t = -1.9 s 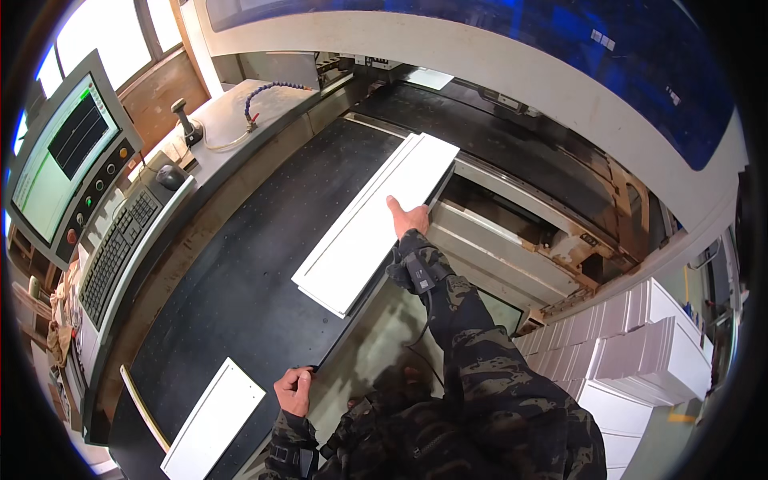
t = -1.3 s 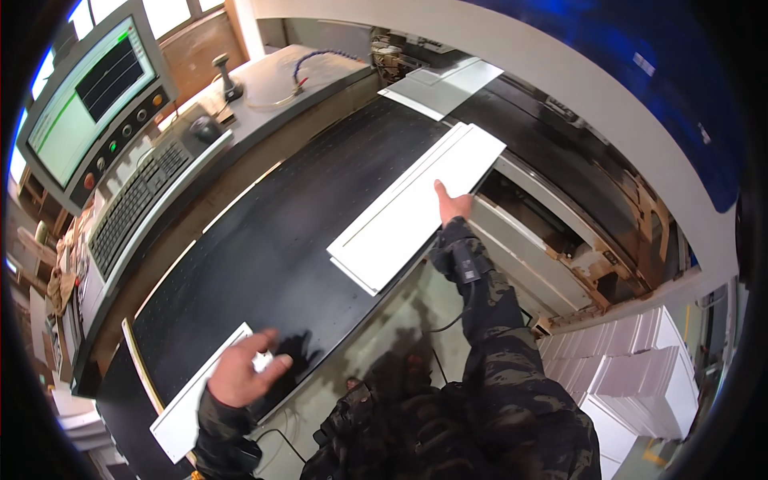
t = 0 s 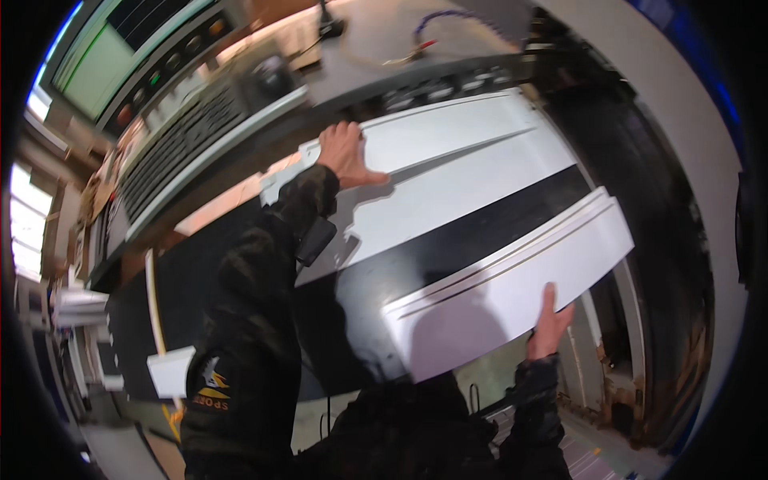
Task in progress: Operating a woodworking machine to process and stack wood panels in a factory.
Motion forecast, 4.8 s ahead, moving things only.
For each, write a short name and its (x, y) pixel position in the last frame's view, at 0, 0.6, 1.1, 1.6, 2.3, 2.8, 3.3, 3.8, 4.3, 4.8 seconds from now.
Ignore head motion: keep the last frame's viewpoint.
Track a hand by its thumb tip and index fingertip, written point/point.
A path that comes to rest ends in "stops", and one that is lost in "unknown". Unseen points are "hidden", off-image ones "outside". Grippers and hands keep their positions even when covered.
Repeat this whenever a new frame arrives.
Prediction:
white grooved panel with drilled holes: (426, 134) (241, 359) (235, 349) (235, 349) (235, 349) (235, 349) (235, 349) (235, 349) (218, 355) (212, 358)
white grooved panel: (516, 290) (526, 290) (532, 243) (503, 137) (486, 126) (480, 119) (466, 125) (370, 251) stops
left hand: (382, 176)/(357, 139) (193, 412)/(171, 370) (223, 337)/(215, 299) (459, 226)/(458, 200) (474, 213)/(475, 187) (477, 215)/(478, 187) (459, 198)/(439, 183) (235, 407)/(226, 398) (165, 412)/(172, 413) (151, 411)/(157, 401)
right hand: (552, 287)/(561, 281) (579, 278)/(572, 285) (598, 238)/(594, 235) (512, 138)/(506, 143) (503, 126)/(502, 140) (512, 122)/(511, 136) (528, 117)/(533, 130) (342, 248)/(367, 248) (263, 347)/(287, 322) (196, 433)/(178, 415)

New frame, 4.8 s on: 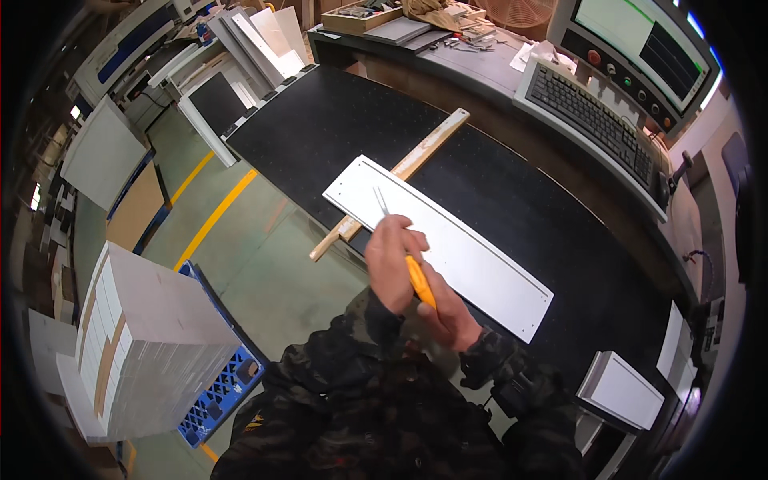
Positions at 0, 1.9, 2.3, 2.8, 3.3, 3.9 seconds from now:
yellow air blow gun: (415, 274) (523, 439) (323, 305) (316, 245) hidden hidden
left hand: (391, 222)/(412, 223) (400, 276)/(418, 263) (387, 295)/(402, 275) (310, 322)/(336, 317) (308, 393)/(314, 397) (215, 458)/(220, 459)
right hand: (422, 307)/(421, 266) (517, 441)/(531, 430) (348, 320)/(366, 303) (325, 248)/(333, 243) (258, 455)/(273, 458) outside

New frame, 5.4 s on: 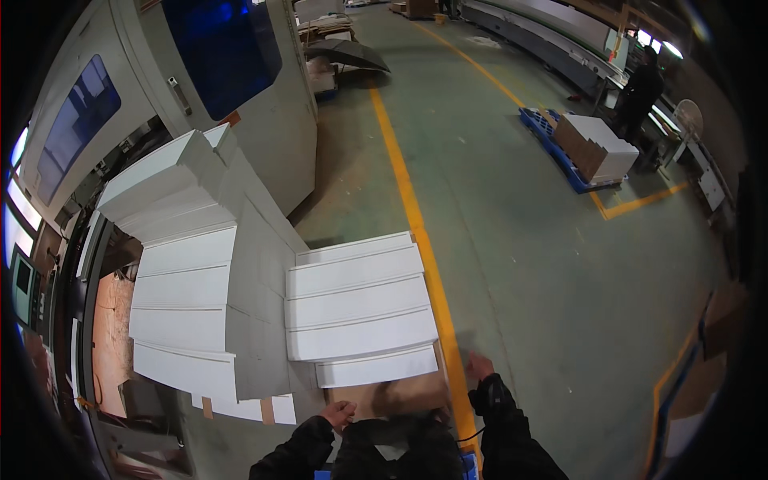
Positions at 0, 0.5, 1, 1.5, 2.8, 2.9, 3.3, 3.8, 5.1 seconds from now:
bundle of white grooved panels: (378, 366) (378, 366) (398, 378) (392, 381) (432, 381) (423, 381) (412, 374) (444, 349) (181, 248)
left hand: (358, 402)/(358, 406) (352, 376)/(356, 380) (355, 377)/(362, 377) (352, 381)/(365, 386) (396, 381)/(403, 391) (384, 381)/(393, 387) (374, 378)/(384, 374) (420, 370)/(423, 360) (187, 257)/(196, 267)
right hand: (471, 354)/(470, 361) (457, 347)/(459, 344) (441, 341)/(445, 339) (442, 347)/(447, 344) (455, 360)/(459, 356) (454, 361)/(458, 357) (463, 359)/(471, 356) (562, 296)/(555, 303) (232, 219)/(238, 228)

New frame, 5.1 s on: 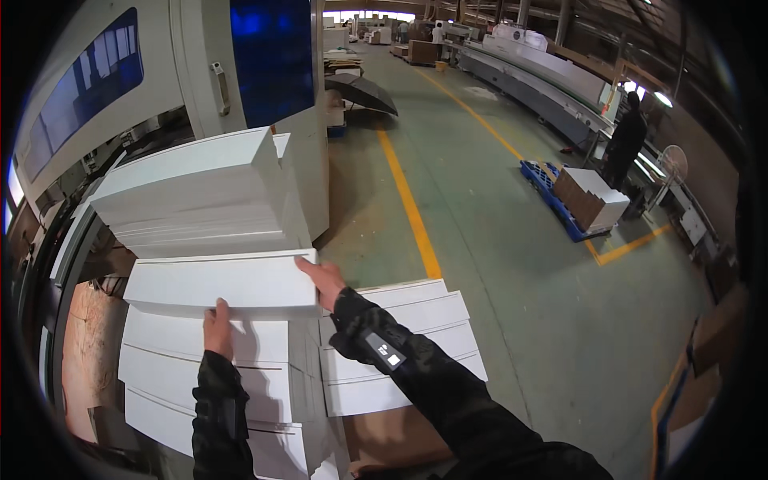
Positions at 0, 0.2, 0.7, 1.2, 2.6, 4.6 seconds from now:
bundle of white grooved panels: (402, 390) (402, 390) (402, 390) (401, 394) (453, 346) hidden
left hand: (221, 297)/(229, 310) (207, 286)/(216, 297) (221, 280)/(229, 293) (380, 406)/(379, 406) (442, 363)/(432, 351) (393, 400)/(399, 405)
right hand: (301, 258)/(300, 269) (283, 258)/(297, 263) (424, 326)/(421, 313) (481, 364)/(482, 366) (593, 327)/(573, 326) (483, 365)/(487, 365)

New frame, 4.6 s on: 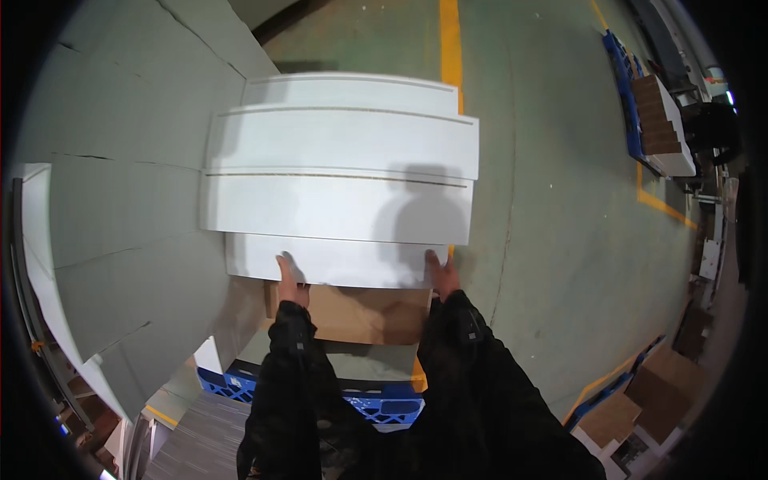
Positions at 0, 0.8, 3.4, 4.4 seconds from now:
bundle of white grooved panels: (336, 260) (318, 286) hidden hidden
bundle of white grooved panels: hidden hidden (329, 268) (416, 326)
left hand: (277, 257)/(293, 260) (278, 287)/(282, 278) (284, 255)/(292, 258) (383, 382)/(373, 343)
right hand: (429, 251)/(436, 248) (441, 307)/(437, 296) (416, 251)/(417, 249) (576, 342)/(559, 324)

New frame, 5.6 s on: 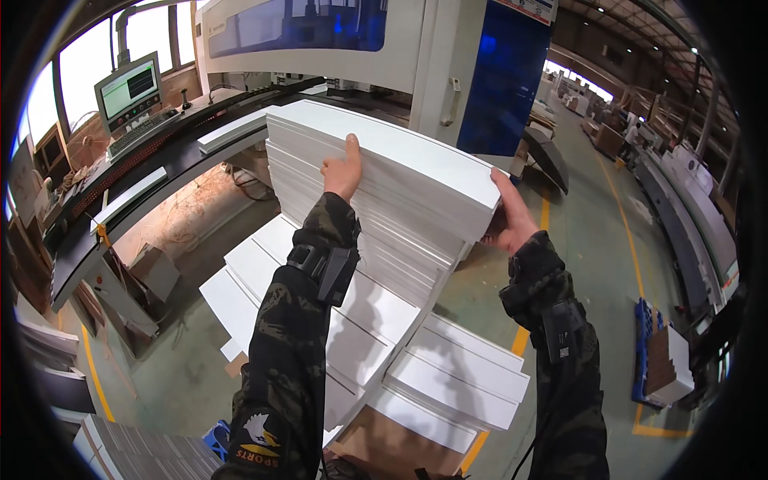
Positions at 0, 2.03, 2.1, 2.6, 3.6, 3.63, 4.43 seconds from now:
bundle of white grooved panels: (422, 420) (445, 438) (447, 438) (454, 433) (363, 336) (356, 328) (334, 273)
left hand: (353, 137)/(330, 163) (434, 450)/(427, 450) (435, 445)/(434, 456) (414, 424)/(418, 427) (300, 293)/(314, 311) (297, 287)/(308, 307) (275, 284)/(284, 284)
right hand: (494, 169)/(475, 182) (467, 458)/(473, 452) (471, 458)/(478, 454) (485, 461)/(490, 458) (466, 360)/(457, 361) (459, 353)/(450, 355) (412, 295)/(416, 309)

